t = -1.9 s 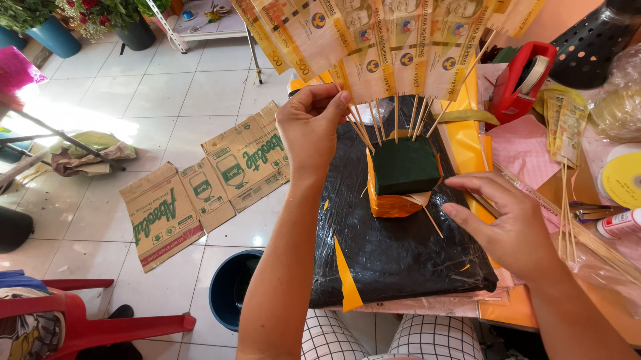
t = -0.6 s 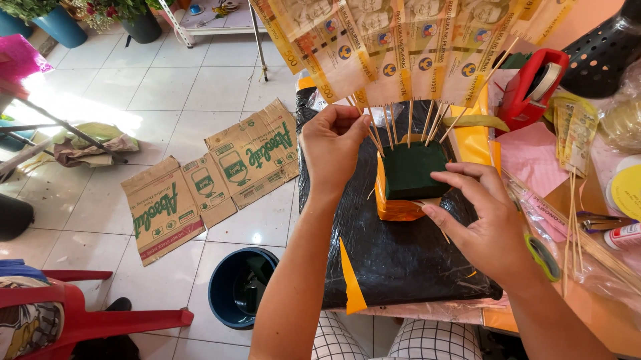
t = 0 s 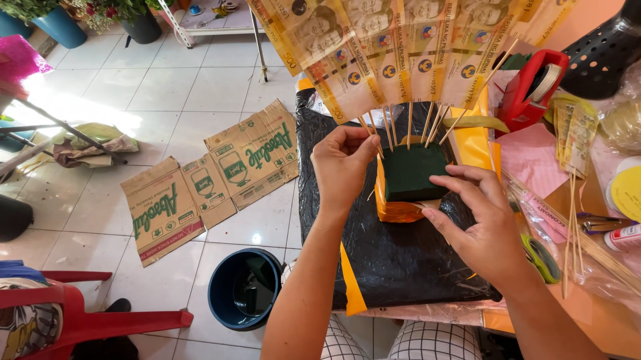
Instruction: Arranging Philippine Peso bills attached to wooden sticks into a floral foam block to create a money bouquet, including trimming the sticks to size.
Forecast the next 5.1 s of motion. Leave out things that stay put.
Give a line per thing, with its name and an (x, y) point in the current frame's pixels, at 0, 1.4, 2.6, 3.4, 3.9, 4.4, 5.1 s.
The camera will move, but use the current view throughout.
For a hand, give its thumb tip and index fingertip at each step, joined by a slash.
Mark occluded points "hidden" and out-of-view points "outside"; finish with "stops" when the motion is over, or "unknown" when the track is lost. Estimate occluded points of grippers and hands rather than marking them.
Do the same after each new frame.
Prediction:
500-peso bill on a wooden stick: (579, 140) (579, 140) (580, 142) (354, 207) (247, 246) (309, 236) (358, 209)
green-handled scissors: (534, 250) (534, 250) (534, 250) (534, 250) (527, 250) outside outside
left hand: (378, 135)/(372, 140) (384, 167)/(356, 139) (403, 216)/(365, 170) (451, 289)/(453, 281) (370, 247)/(377, 236) (420, 261)/(417, 254) (442, 271)/(439, 263)
right hand: (430, 210)/(433, 179) (567, 207)/(578, 186) (575, 232)/(573, 250) (485, 336)/(493, 340) (536, 270)/(527, 263) outside outside

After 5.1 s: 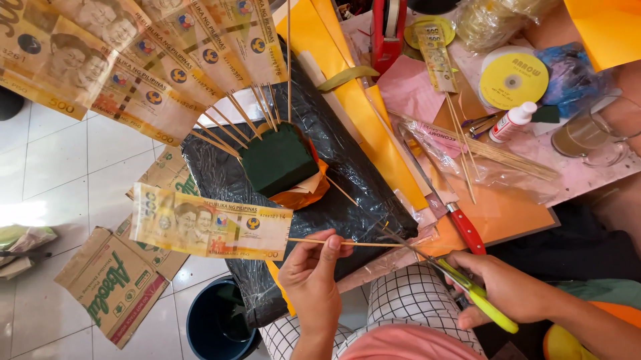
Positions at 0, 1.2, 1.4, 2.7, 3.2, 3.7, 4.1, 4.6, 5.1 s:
500-peso bill on a wooden stick: (210, 226) (253, 125) (408, 42) outside outside outside outside outside outside
green-handled scissors: (456, 278) (442, 172) (411, 177) stops
left hand: (336, 239)/(334, 232) (339, 245)/(345, 233) (376, 208)/(377, 198) (279, 192)/(261, 167) stops
right hand: (456, 328)/(446, 281) (445, 181)/(455, 156) (394, 216)/(381, 190) (286, 56)/(288, 53) (286, 67)/(286, 58) (291, 84)/(290, 67) (291, 101)/(292, 90) (287, 109)/(289, 96) (290, 92)/(295, 89)

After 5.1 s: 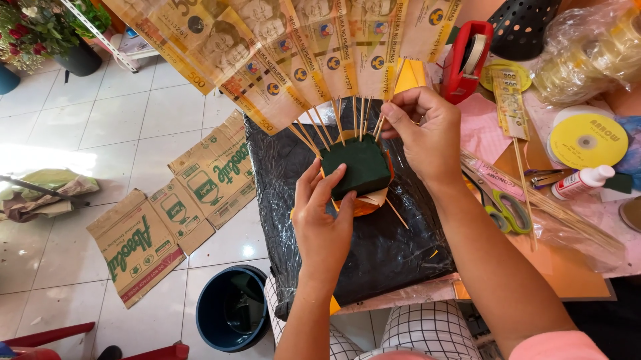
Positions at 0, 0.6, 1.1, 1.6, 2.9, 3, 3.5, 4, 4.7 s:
500-peso bill on a wooden stick: (511, 108) (511, 108) (511, 108) (511, 108) (511, 108) (511, 108) (511, 108) (504, 106) (342, 209)
left hand: (350, 194)/(341, 166) (350, 194)/(341, 166) (350, 193)/(341, 166) (352, 193)/(342, 167) (353, 193)/(337, 163) (353, 193)/(332, 160) (331, 207)/(305, 178) (327, 217)/(308, 194) (430, 287)/(410, 289)
right hand: (386, 105)/(390, 103) (378, 116)/(383, 116) (374, 131)/(380, 129) (380, 128)/(385, 124) (376, 131)/(380, 127) (375, 129)/(380, 125) (490, 144)/(493, 135) (524, 180)/(520, 185) (474, 266)/(470, 261)

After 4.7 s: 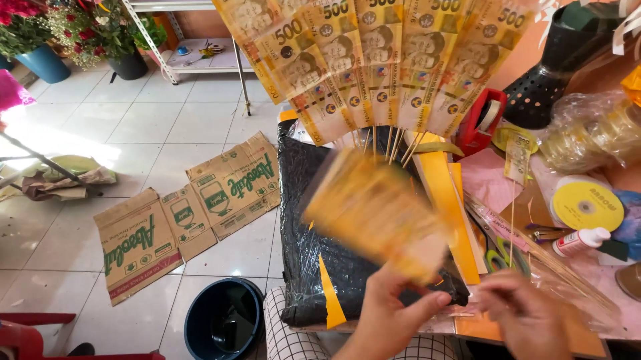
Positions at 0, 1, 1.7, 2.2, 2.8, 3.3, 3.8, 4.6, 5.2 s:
500-peso bill on a wooden stick: (379, 215) (255, 241) (261, 235) (257, 248) (255, 232) (287, 241) (288, 233) (293, 229) (273, 228)
green-handled scissors: (495, 250) (495, 250) (505, 262) (509, 262) (534, 239) (472, 330) (469, 321) (459, 318) (454, 320)
left hand: (447, 296)/(427, 298) (325, 256)/(325, 247) (313, 264)/(310, 254) (317, 268)/(314, 268) (316, 255)/(311, 250) (345, 251)/(342, 252) (343, 251)/(337, 250) (342, 255)/(336, 251) (330, 252)/(326, 250)
right hand: (483, 295)/(479, 290) (500, 276)/(503, 254) (516, 275)/(515, 252) (511, 275)/(530, 270) (539, 267)/(519, 244) outside/(467, 348) outside/(464, 340) (449, 357)/(462, 339) (445, 355)/(453, 335)

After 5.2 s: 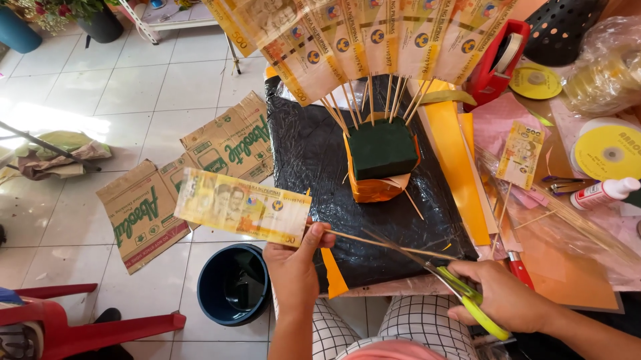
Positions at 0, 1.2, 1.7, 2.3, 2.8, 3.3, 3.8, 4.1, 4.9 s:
500-peso bill on a wooden stick: (243, 207) (194, 47) (212, 39) (213, 37) (153, 39) (152, 46) (197, 36) (201, 42) (203, 51)
green-handled scissors: (456, 286) (483, 172) stops
left hand: (319, 223)/(316, 220) (273, 92)/(271, 81) (280, 82)/(277, 71) (280, 79)/(277, 67) (244, 86)/(247, 85) (253, 92)/(253, 83) (274, 85)/(270, 76) (277, 88)/(277, 83) (281, 101)/(279, 89)
right hand: (446, 315)/(455, 295) (472, 167)/(482, 156) (457, 155)/(460, 141) (451, 146)/(454, 138) (335, 181)/(343, 142) (349, 183)/(354, 149) (368, 174)/(376, 141) (367, 174)/(375, 141) (365, 179)/(375, 143)

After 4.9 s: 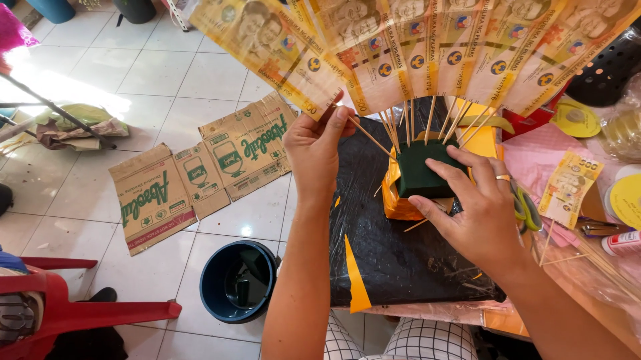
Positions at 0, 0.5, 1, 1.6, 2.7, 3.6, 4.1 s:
500-peso bill on a wooden stick: (275, 50) (299, 44) (317, 53) (320, 62) (324, 70) (327, 63) (327, 63)
left hand: (343, 110)/(341, 96) (340, 95)/(345, 92) (355, 108)/(360, 106) (375, 128)/(369, 126) (381, 140)/(377, 141) (391, 194)/(365, 163) (431, 207)/(411, 165)
right hand: (416, 199)/(430, 164) (416, 199)/(433, 164) (417, 202)/(434, 167) (417, 203)/(436, 169) (412, 201)/(435, 167) (564, 243)/(578, 239) (539, 252)/(543, 251)

